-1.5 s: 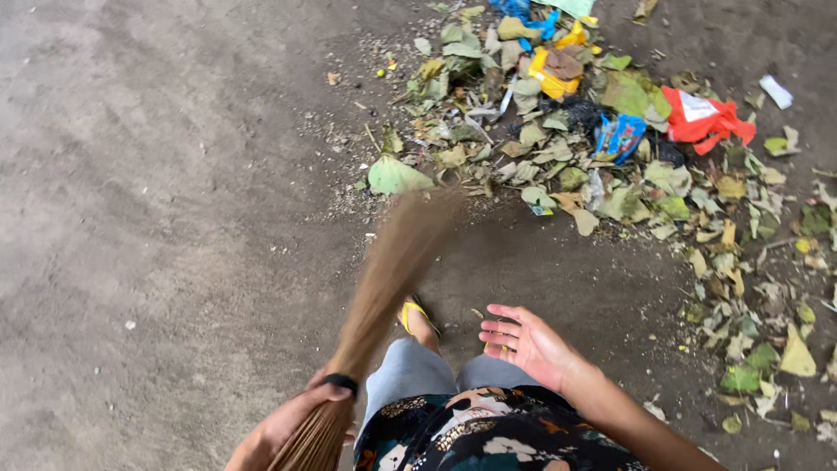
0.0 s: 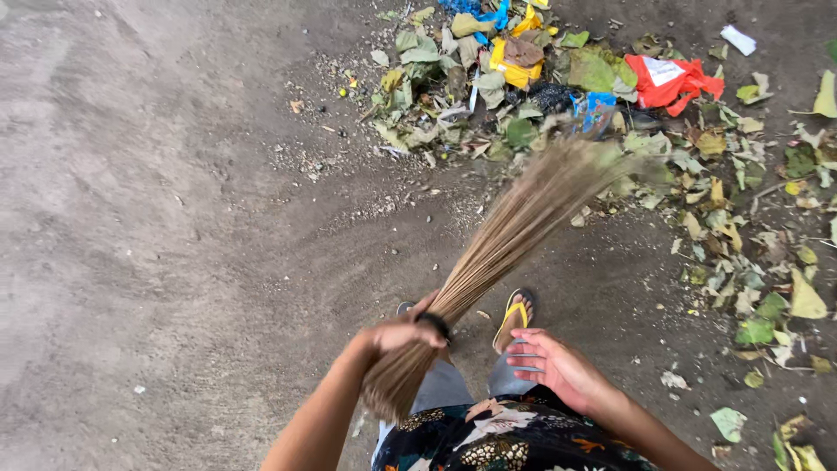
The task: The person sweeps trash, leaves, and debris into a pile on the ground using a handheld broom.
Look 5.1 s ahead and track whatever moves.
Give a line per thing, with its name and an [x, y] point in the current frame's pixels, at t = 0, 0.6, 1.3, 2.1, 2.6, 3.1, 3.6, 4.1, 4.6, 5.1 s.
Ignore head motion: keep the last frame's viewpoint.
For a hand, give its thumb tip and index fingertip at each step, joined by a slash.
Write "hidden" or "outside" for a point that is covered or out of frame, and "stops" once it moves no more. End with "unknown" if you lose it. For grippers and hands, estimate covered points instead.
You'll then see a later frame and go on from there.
stick broom: [487, 262] [438, 288] [492, 285] [598, 287] [485, 209] [342, 205] [547, 113] [485, 165] [647, 120] [361, 147]
pile of leaves and debris: [602, 144] [600, 144] [600, 144] [600, 144] [600, 144] [600, 144] [616, 69] [672, 50] [709, 45] outside
red plastic bag with white label: [671, 81] [671, 81] [671, 81] [671, 81] [671, 81] [671, 81] [671, 81] [671, 81] outside [706, 47]
yellow plastic package: [515, 63] [515, 63] [515, 63] [515, 63] [515, 63] [515, 63] [587, 6] outside outside outside
blue snack wrapper: [592, 110] [592, 110] [592, 110] [592, 110] [592, 110] [592, 110] [592, 110] [592, 110] [703, 44] [669, 94]
small yellow and blue packet: hidden [547, 202] [661, 291] [661, 291] [661, 291] [661, 291] [661, 291] [661, 291] hidden hidden
black plastic bag: [553, 98] [553, 98] [553, 98] [553, 98] [553, 98] [553, 98] [555, 68] [559, 27] [579, 59] [579, 59]
left hand: [442, 341]/[435, 287] [462, 310]/[456, 312] [471, 311]/[468, 320] [461, 308]/[456, 300] [379, 248]/[377, 241] [323, 254]/[321, 248] [366, 250]/[363, 242] [408, 203]/[405, 198] [435, 195]/[431, 190] [357, 172]/[358, 169]
right hand: [531, 336]/[514, 335] [602, 333]/[582, 332] [520, 297]/[496, 306] [602, 312]/[575, 288] [486, 208]/[477, 224] [357, 211]/[353, 227] [513, 134]/[508, 144] [498, 163]/[492, 180] [573, 123]/[562, 136] [378, 147]/[377, 169]

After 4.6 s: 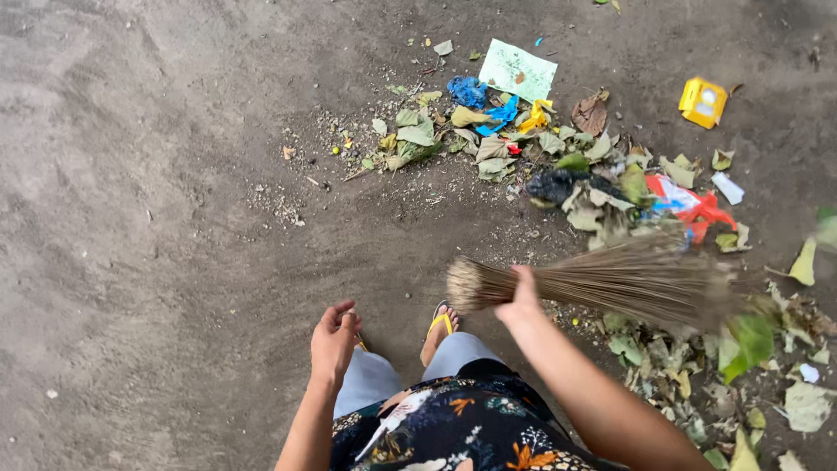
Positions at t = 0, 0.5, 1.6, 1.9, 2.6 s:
stick broom: [582, 284] [272, 270] [332, 148] [267, 151] [571, 124]
pile of leaves and debris: [641, 242] [560, 191] [496, 127] [507, 112] [631, 82]
blue snack wrapper: [674, 203] [638, 235] stops
left hand: [351, 315]/[353, 304] [278, 277]/[283, 271] [247, 270]/[244, 266] [263, 244]/[261, 239] [333, 207]/[331, 204]
right hand: [514, 265]/[505, 271] [288, 274]/[282, 294] [309, 157]/[301, 170] [259, 152]/[252, 168] [483, 138]/[480, 148]

